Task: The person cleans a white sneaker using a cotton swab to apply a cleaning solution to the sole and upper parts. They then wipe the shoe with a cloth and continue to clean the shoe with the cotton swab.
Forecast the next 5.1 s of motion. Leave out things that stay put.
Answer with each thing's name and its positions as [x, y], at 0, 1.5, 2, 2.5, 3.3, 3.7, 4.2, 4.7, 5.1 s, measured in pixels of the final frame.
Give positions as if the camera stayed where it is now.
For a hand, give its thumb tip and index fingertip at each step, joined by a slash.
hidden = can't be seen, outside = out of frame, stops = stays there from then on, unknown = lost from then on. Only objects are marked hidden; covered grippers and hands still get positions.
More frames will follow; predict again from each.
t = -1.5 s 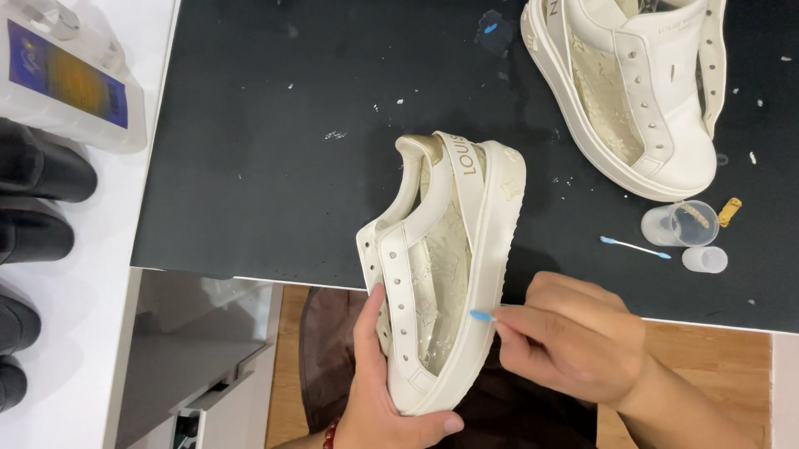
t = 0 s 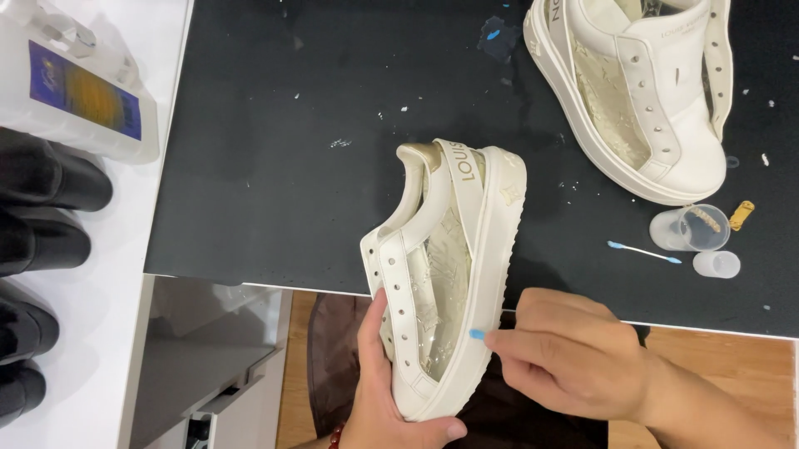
blue-tipped cotton swab: [512, 343] [510, 306] [519, 328] [523, 334] [512, 342] [520, 327] [525, 325] [530, 328] [526, 338]

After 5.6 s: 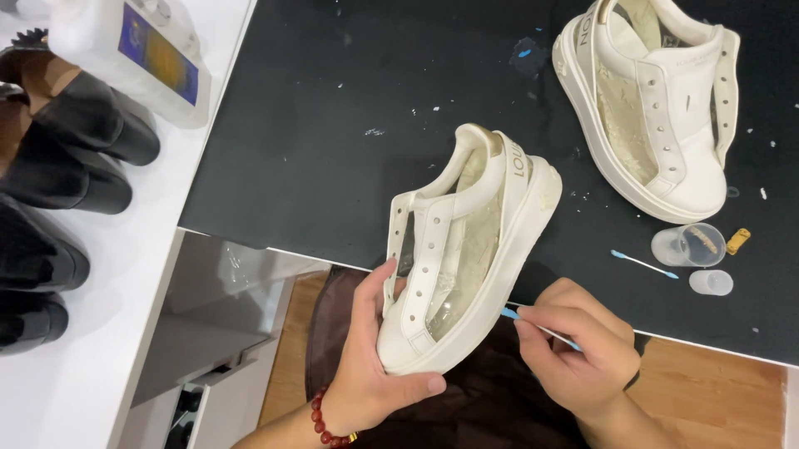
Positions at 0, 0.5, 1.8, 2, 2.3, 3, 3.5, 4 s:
blue-tipped cotton swab: [542, 329] [519, 331] [529, 316] [536, 325] [528, 332] [519, 352] [514, 343] [490, 332]
left hand: [440, 382]/[387, 262] [443, 374]/[431, 288] [437, 378]/[430, 294] [435, 375]/[430, 294] [434, 380]/[434, 303] [423, 377]/[426, 296] [428, 379]/[434, 305] [438, 380]/[438, 299]
right hand: [517, 314]/[528, 306] [497, 315]/[503, 306] [508, 300]/[515, 291] [515, 309]/[522, 299] [508, 318]/[517, 309] [494, 349]/[508, 334] [489, 335]/[501, 323] [474, 320]/[479, 311]

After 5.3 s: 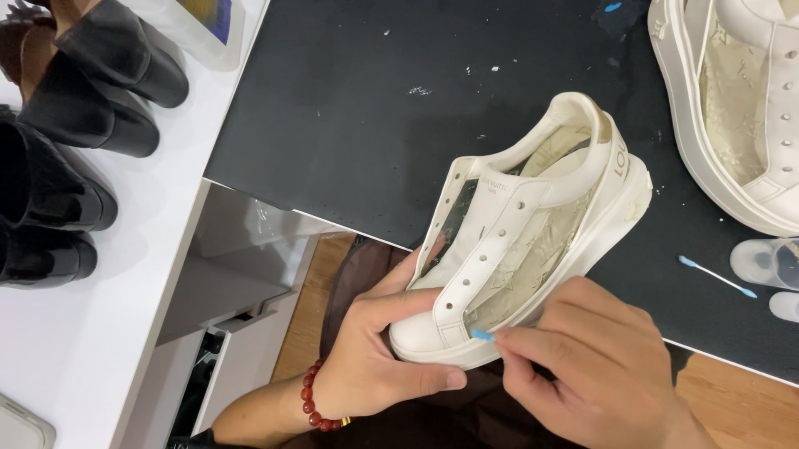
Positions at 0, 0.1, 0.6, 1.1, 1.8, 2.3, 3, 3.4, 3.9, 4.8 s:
white sneaker with clear side panels: [519, 237] [520, 237] [513, 235] [510, 233] [513, 233] [509, 238] [500, 232] [514, 229] [516, 220] [517, 220]
blue-tipped cotton swab: [518, 348] [527, 343] [562, 333] [529, 353] [505, 341] [582, 328] [567, 353] [517, 322] [514, 315] [515, 315]
left hand: [460, 382]/[468, 299] [459, 383]/[469, 300] [453, 378]/[461, 293] [449, 374]/[458, 290] [452, 376]/[460, 289] [449, 373]/[460, 294] [453, 371]/[457, 293] [460, 370]/[470, 296] stops
right hand: [504, 338]/[513, 326] [505, 338]/[514, 325] [531, 316]/[544, 306] [508, 335]/[522, 326] [494, 327]/[502, 320] [554, 307]/[570, 303] [547, 335]/[559, 328] [496, 305]/[504, 298] stops

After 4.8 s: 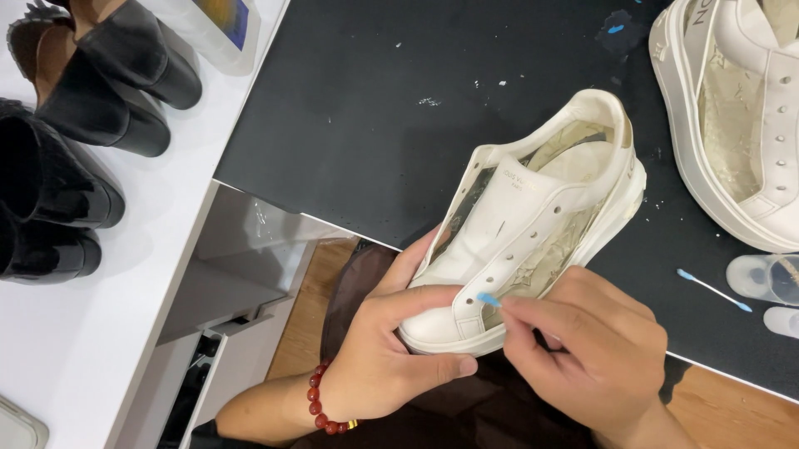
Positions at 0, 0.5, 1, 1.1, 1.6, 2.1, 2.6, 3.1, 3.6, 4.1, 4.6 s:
blue-tipped cotton swab: [524, 318] [524, 343] [507, 365] [555, 340] [524, 325] [521, 330] [522, 328] [531, 323] [528, 325] [548, 322] [520, 340]
right hand: [504, 304]/[512, 297] [501, 333]/[515, 324] [493, 352]/[504, 339] [519, 335]/[534, 325] [502, 306]/[510, 302] [501, 310]/[509, 306] [502, 307]/[509, 300] [502, 306]/[513, 301] [503, 306]/[514, 303] [521, 298]/[534, 292] [505, 310]/[513, 307]

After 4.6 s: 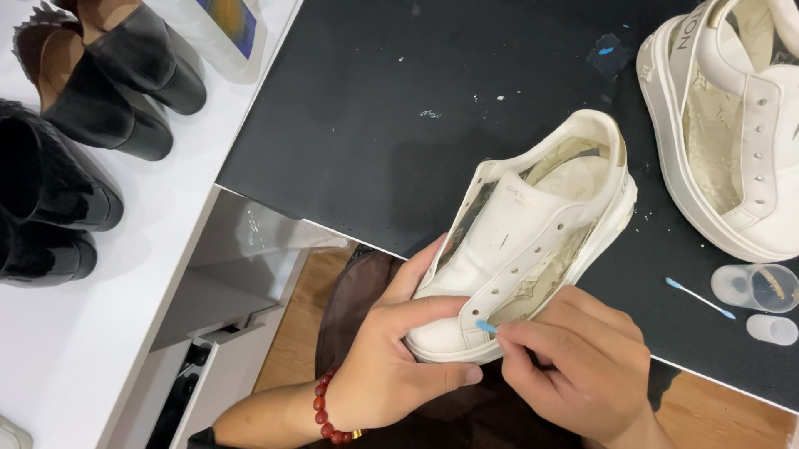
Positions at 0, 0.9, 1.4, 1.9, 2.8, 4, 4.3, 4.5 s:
blue-tipped cotton swab: [522, 344] [518, 342] [519, 342] [522, 345] [577, 335] [535, 336] [525, 342] [532, 328]
right hand: [506, 316]/[515, 312] [501, 322]/[506, 315] [499, 324]/[506, 320] [500, 326]/[505, 321] [556, 327]/[561, 326] [510, 324]/[519, 319] [506, 324]/[513, 317] [509, 318]/[516, 312]

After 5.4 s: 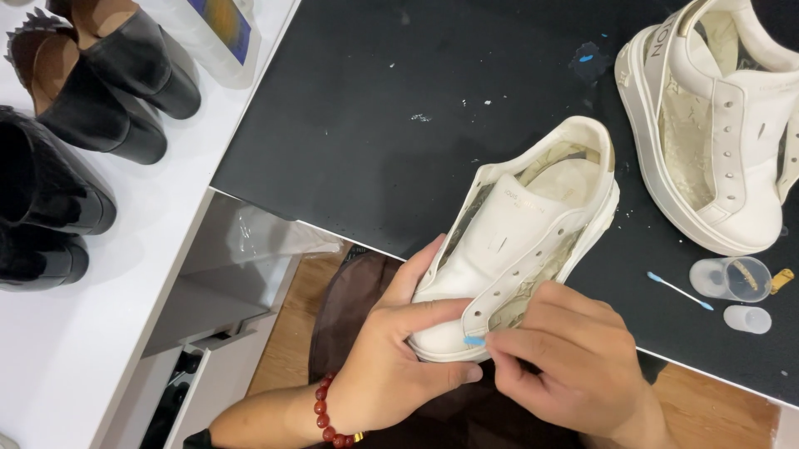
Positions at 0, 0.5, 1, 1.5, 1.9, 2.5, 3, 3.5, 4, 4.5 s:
white sneaker with clear side panels: [517, 239] [512, 236] [509, 237] [507, 237] [499, 233] [504, 234] [501, 232] [505, 231] [518, 239] [519, 240]
blue-tipped cotton swab: [511, 348] [512, 345] [520, 349] [572, 350] [530, 345] [522, 352] [513, 358] [505, 368] [511, 387] [537, 386]
left hand: [474, 377]/[482, 308] [473, 376]/[478, 299] [472, 374]/[477, 298] [458, 368]/[463, 293] [443, 356]/[449, 282] [450, 367]/[451, 276] [450, 366]/[443, 272] [452, 370]/[441, 275] [468, 360]/[460, 311] [463, 353]/[469, 306]
right hand: [492, 335]/[496, 326] [496, 341]/[498, 331] [498, 334]/[502, 330] [546, 330]/[562, 327] [509, 326]/[519, 323] [500, 328]/[505, 327] [491, 335]/[499, 333] [495, 341]/[503, 336] [500, 350]/[507, 348] [510, 357]/[518, 355]

